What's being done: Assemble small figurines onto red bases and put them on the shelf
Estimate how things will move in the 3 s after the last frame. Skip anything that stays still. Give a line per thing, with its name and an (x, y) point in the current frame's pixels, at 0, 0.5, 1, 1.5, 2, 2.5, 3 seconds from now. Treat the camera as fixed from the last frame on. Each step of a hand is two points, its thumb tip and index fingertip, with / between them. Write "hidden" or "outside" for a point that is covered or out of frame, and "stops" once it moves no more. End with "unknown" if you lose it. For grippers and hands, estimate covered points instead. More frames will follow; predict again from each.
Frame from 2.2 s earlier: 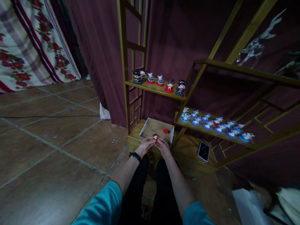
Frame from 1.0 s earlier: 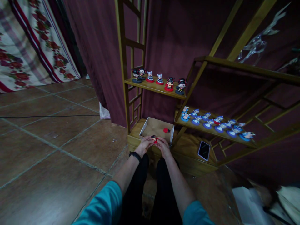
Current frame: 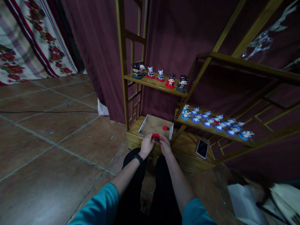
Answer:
black-haired figurine on red base: (157, 137) (159, 139) (160, 139) (160, 139) (158, 141) (153, 139) (151, 131)
left hand: (154, 140)/(156, 135) (155, 140)/(158, 137) (156, 139)/(159, 139) (156, 140)/(159, 139) (155, 141)/(157, 140) (154, 140)/(153, 138) (147, 132)/(149, 131)
right hand: (158, 139)/(159, 136) (159, 140)/(160, 136) (160, 140)/(160, 136) (159, 140)/(160, 137) (159, 140)/(159, 137) (156, 141)/(156, 136) (152, 131)/(151, 126)

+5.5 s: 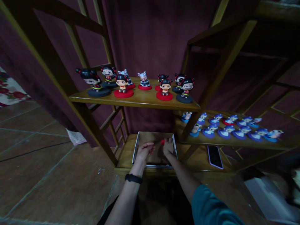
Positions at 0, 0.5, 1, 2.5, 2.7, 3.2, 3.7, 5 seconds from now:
black-haired figurine on red base: (164, 142) (157, 146) (153, 151) (152, 143) stops
right hand: (165, 146)/(165, 141) (158, 148)/(157, 147) (156, 154)/(151, 147) (158, 143)/(157, 140) (158, 143)/(157, 140) (158, 142)/(157, 140) (158, 144)/(156, 141) (156, 146)/(152, 141)

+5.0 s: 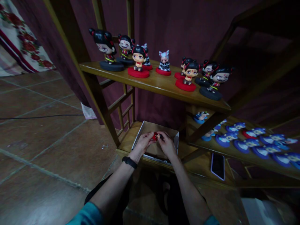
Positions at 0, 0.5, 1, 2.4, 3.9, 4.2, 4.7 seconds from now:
left hand: (154, 133)/(155, 136) (155, 135)/(154, 137) (156, 136)/(154, 136) (155, 137)/(154, 135) (155, 141)/(156, 134) (154, 142)/(158, 134) (156, 143)/(161, 136)

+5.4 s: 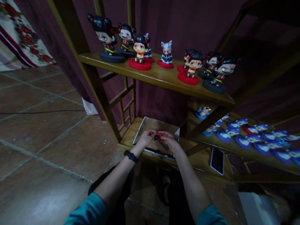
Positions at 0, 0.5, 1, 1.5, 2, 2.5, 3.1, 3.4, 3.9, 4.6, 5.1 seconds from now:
black-haired figurine on red base: (157, 136) (156, 134) (157, 134) (157, 136) (158, 134) (159, 135) (157, 133) (158, 135) (159, 139) (162, 147) (172, 175)
left hand: (156, 134)/(158, 134) (156, 135)/(155, 133) (155, 133)/(155, 132) (157, 135)/(156, 134) (156, 134)/(155, 133) (157, 135)/(157, 133) (156, 135)/(155, 134) (158, 136)/(156, 134) (160, 140)/(159, 139) (163, 153)/(160, 145) (170, 188)/(169, 173)
right hand: (160, 137)/(159, 133) (160, 134)/(159, 132) (160, 134)/(159, 132) (160, 134)/(159, 132) (161, 134)/(159, 132) (161, 134)/(159, 133) (160, 136)/(159, 133) (160, 137)/(158, 135) (160, 140)/(160, 139) (165, 153)/(163, 148) (179, 192)/(177, 172)

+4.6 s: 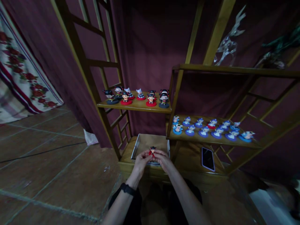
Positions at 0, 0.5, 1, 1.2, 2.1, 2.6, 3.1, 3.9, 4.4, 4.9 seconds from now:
black-haired figurine on red base: (152, 151) (154, 161) (154, 182) (155, 182) (161, 174) (164, 173) (166, 172) (157, 175) (159, 173) (160, 181)
left hand: (153, 156)/(151, 151) (154, 169)/(154, 162) (157, 193)/(152, 179) (157, 195)/(154, 179) (158, 185)/(162, 169) (156, 185)/(165, 172) (157, 185)/(167, 173) (155, 177)/(154, 171) (156, 176)/(155, 173) (160, 179)/(159, 178)
right hand: (154, 154)/(153, 152) (158, 169)/(158, 159) (162, 194)/(159, 181) (163, 197)/(160, 180) (163, 179)/(163, 168) (164, 179)/(165, 168) (169, 178)/(168, 164) (166, 174)/(163, 164) (165, 173)/(163, 170) (164, 175)/(161, 172)

